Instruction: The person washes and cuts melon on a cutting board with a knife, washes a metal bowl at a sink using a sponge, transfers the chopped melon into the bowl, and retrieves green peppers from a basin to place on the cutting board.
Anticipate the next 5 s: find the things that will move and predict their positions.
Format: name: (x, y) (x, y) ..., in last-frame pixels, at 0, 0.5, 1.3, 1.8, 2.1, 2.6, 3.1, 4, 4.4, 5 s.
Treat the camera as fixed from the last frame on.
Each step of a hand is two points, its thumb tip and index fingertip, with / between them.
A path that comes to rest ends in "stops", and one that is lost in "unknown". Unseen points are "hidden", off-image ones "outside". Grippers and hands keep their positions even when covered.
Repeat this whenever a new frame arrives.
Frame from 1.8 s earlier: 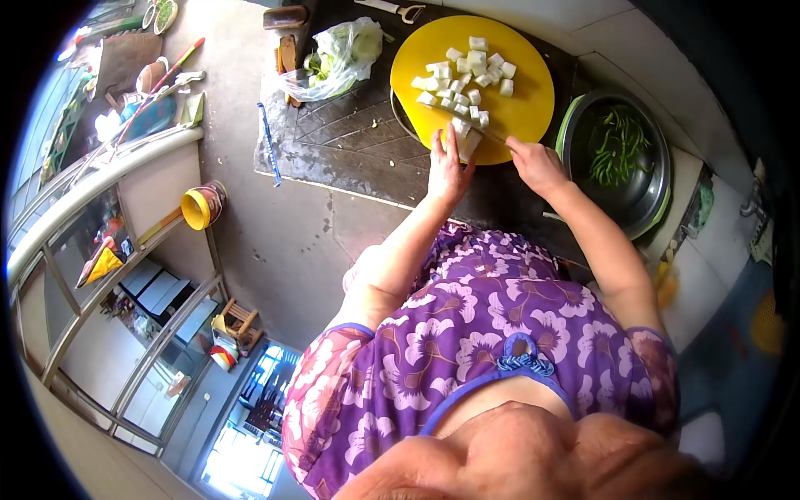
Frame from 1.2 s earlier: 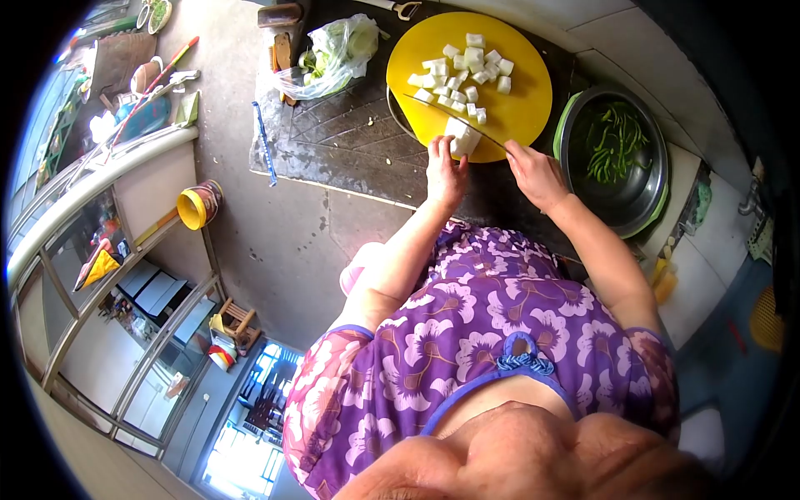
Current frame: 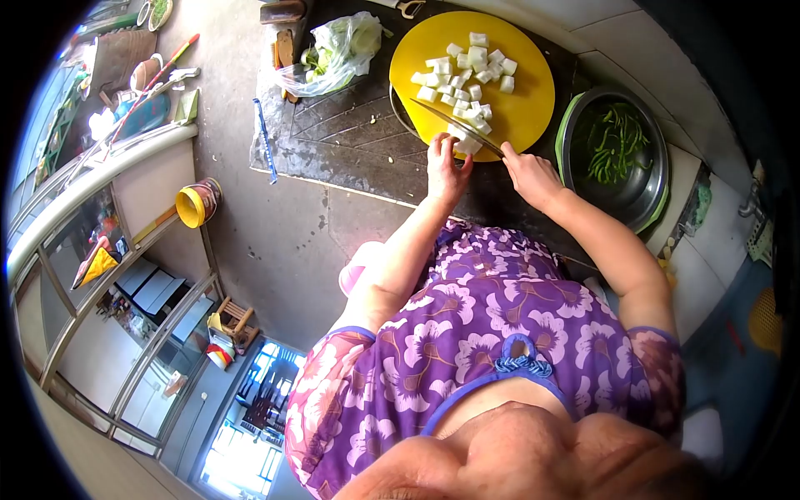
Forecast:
kitchen knife: (465, 127) (450, 127) (461, 129) (447, 130) (442, 127) (464, 118) (526, 46) (523, 48) (472, 26) (454, 71)
round yellow cutting board: (472, 86) (472, 86) (472, 86) (472, 86) (472, 86) (472, 86) (472, 86) (473, 79) (473, 79) (446, 105)
white melon pieces: (465, 90) (463, 89) (467, 85) (468, 82) (468, 81) (476, 76) (470, 82) stops
left hand: (467, 155)/(456, 138) (469, 153)/(456, 139) (447, 135)/(437, 133) (446, 140)/(440, 136) (449, 139)/(441, 132) (430, 99)/(449, 97) (446, 115)/(448, 89) (410, 125)/(413, 115) (408, 129)/(416, 117) (408, 185)/(416, 172)
right hand: (514, 165)/(508, 147) (496, 155)/(490, 136) (499, 158)/(501, 151) (495, 161)/(485, 140) (489, 159)/(479, 141) (477, 155)/(477, 143) (550, 77)/(552, 66) (543, 78)/(545, 69) (514, 32)/(495, 21) (505, 83)/(492, 73)

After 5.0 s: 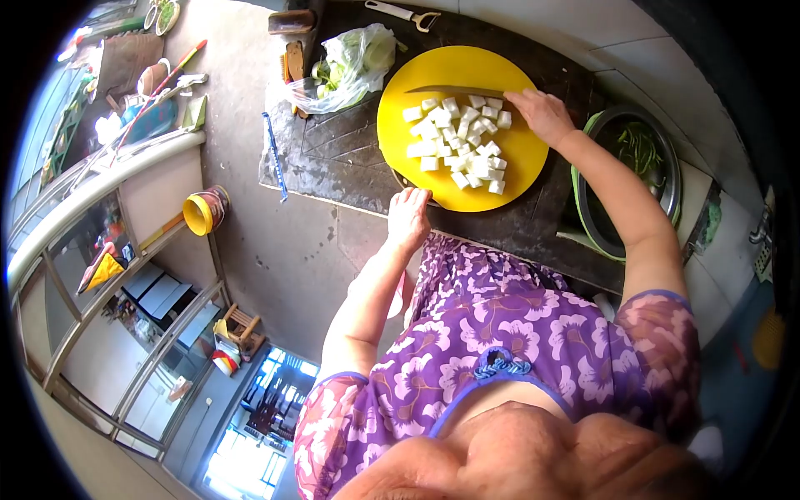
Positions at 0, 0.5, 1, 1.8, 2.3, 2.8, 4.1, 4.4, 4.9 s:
kitchen knife: (470, 91) (456, 103) (437, 100) hidden hidden hidden hidden hidden hidden
round yellow cutting board: (462, 129) (440, 159) (411, 178) (411, 178) hidden hidden hidden hidden hidden
pale blue cabinet door: hidden hidden hidden hidden hidden hidden (129, 262) (129, 262) (142, 215)
left hand: (421, 209)/(430, 195) (420, 249)/(428, 229) (382, 259)/(382, 242) (217, 395)/(214, 387) (249, 410)/(248, 405) (194, 356)/(193, 351) (150, 276)/(151, 272) (147, 263)/(148, 258) (142, 197)/(146, 197)
right hand: (522, 105)/(509, 94) (511, 129)/(492, 108) (492, 117)/(482, 106) (183, 361)/(182, 360) (187, 378)/(188, 380) (185, 330)/(185, 329) (140, 262)/(142, 261) (137, 261)/(139, 260) (135, 212)/(137, 211)

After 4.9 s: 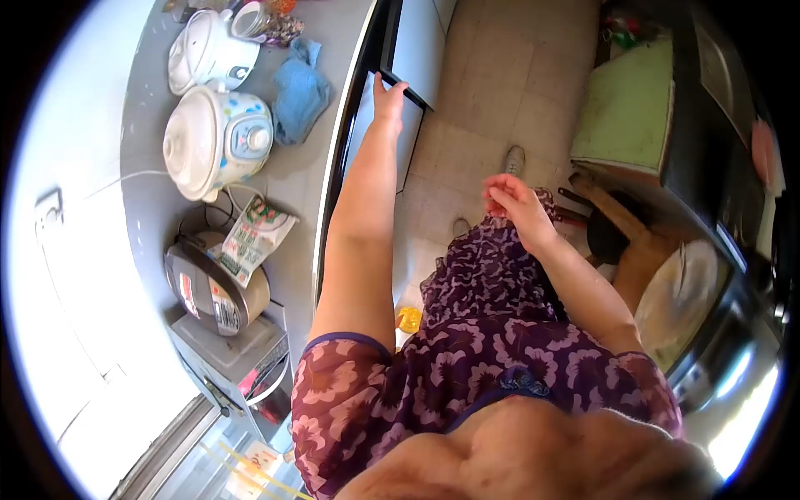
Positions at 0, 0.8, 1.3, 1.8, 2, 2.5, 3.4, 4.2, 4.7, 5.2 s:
large steel bowl: hidden (396, 85) (396, 85) (396, 85) (396, 85) (396, 85) (391, 90) (418, 82) (445, 81) (495, 76)
small steel bowl: hidden hidden (368, 115) (369, 117) (367, 118) (369, 107) (375, 103) (384, 101) (373, 112) (416, 78)
pale blue cabinet door: (385, 140) (432, 115) stops
left hand: (409, 85)/(376, 78) (412, 113)/(404, 109) (408, 114)/(403, 117) (390, 122)/(378, 119) (389, 127)/(379, 123) (384, 118)/(372, 113) (387, 114)/(383, 116) (400, 116)/(394, 119) (388, 128)/(379, 129) (441, 97)/(438, 96)
right hand: (494, 189)/(486, 184) (539, 18)/(556, 2) (505, 144)/(499, 136) (505, 150)/(500, 142) (505, 149)/(500, 142) (483, 137)/(480, 131) (390, 105)/(394, 100) (431, 106)/(433, 98) (460, 111)/(461, 110) (506, 117)/(507, 115)

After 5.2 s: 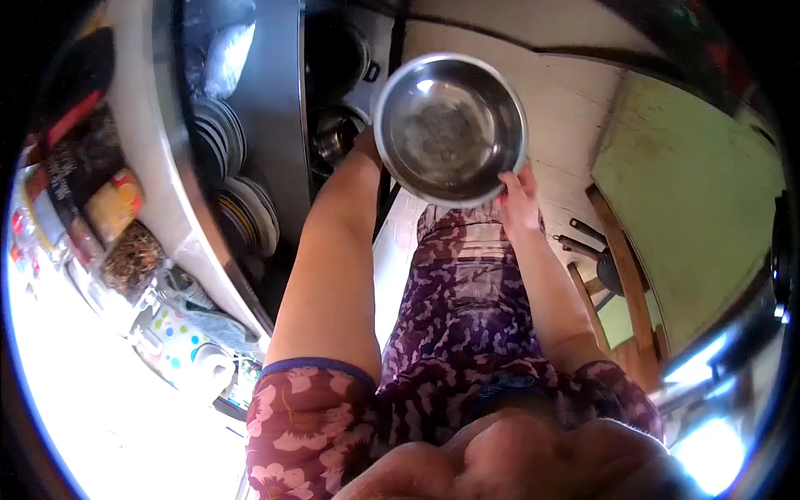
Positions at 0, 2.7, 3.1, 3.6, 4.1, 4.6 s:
large steel bowl: (450, 130) (629, 336) (622, 343) (603, 323) (604, 318) (612, 306)
yellow dishcloth: hidden hidden (631, 337) (612, 283) (588, 270) (585, 246)
left hand: (400, 133)/(398, 128) (625, 295)/(659, 262) (615, 305)/(652, 279) (595, 290)/(632, 254) (599, 285)/(637, 257) (608, 275)/(648, 251)
right hand: (502, 172)/(505, 164) (635, 491)/(651, 476) (622, 360)/(632, 344) (610, 277)/(613, 285) (582, 265)/(600, 276) (582, 254)/(593, 246)

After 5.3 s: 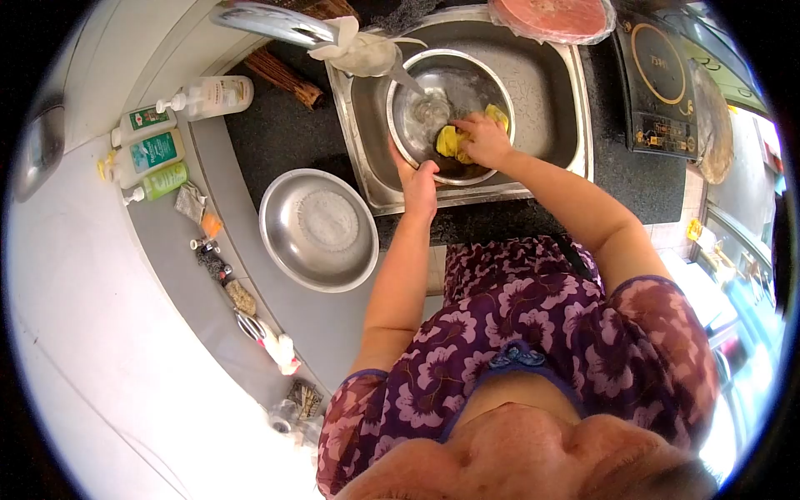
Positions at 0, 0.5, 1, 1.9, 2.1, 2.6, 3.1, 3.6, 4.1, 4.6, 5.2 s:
large steel bowl: (450, 117) (454, 119) (466, 117) (457, 128) (457, 118) (445, 138) (445, 138) (445, 138) (445, 138) (445, 138) (463, 114)
yellow dishcloth: (462, 139) (460, 152) (418, 111) (556, 141) (556, 144) (552, 171) (578, 158) (567, 163) (537, 166) (459, 180) (338, 58)
left hand: (434, 165)/(393, 132) (439, 170)/(402, 132) (445, 165)/(403, 137) (424, 162)/(410, 127) (437, 153)/(407, 140) (534, 129)/(563, 150) (565, 142)/(599, 146) (586, 169)/(576, 159) (528, 164)/(524, 159) (311, 224)/(326, 195) (322, 187)/(324, 168)
right hand: (464, 142)/(457, 120) (468, 157)/(457, 134) (418, 113)/(417, 91) (545, 126)/(548, 119) (552, 151)/(558, 127) (561, 173)/(554, 152) (604, 138)/(565, 115) (549, 132)/(541, 122) (552, 161)/(545, 137) (609, 109)/(585, 88) (501, 91)/(501, 89)

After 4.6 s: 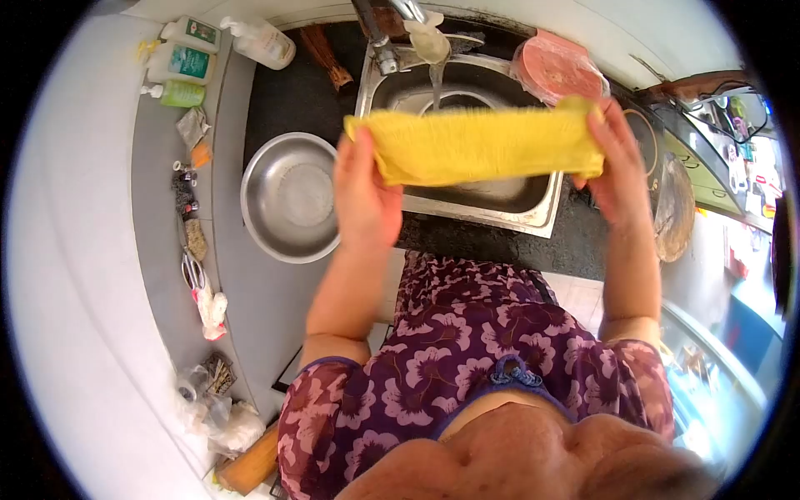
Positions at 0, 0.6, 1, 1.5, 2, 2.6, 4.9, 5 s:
large steel bowl: (460, 102) (463, 134) (472, 140) (519, 148) (685, 231) (685, 274) hidden hidden
yellow dishcloth: (475, 145) (418, 36) (418, 36) (418, 36) (418, 36) (418, 36) hidden hidden
left hand: (356, 128)/(374, 116) (346, 130)/(350, 120) (374, 173)/(376, 163) (387, 58)/(409, 48) (380, 97)/(382, 100) (513, 118)/(518, 109) unknown
right hand: (591, 114)/(578, 106) (503, 123)/(502, 123) (498, 152)/(504, 149) (541, 194)/(546, 195) (682, 286)/(685, 291) (686, 313)/(687, 317) unknown

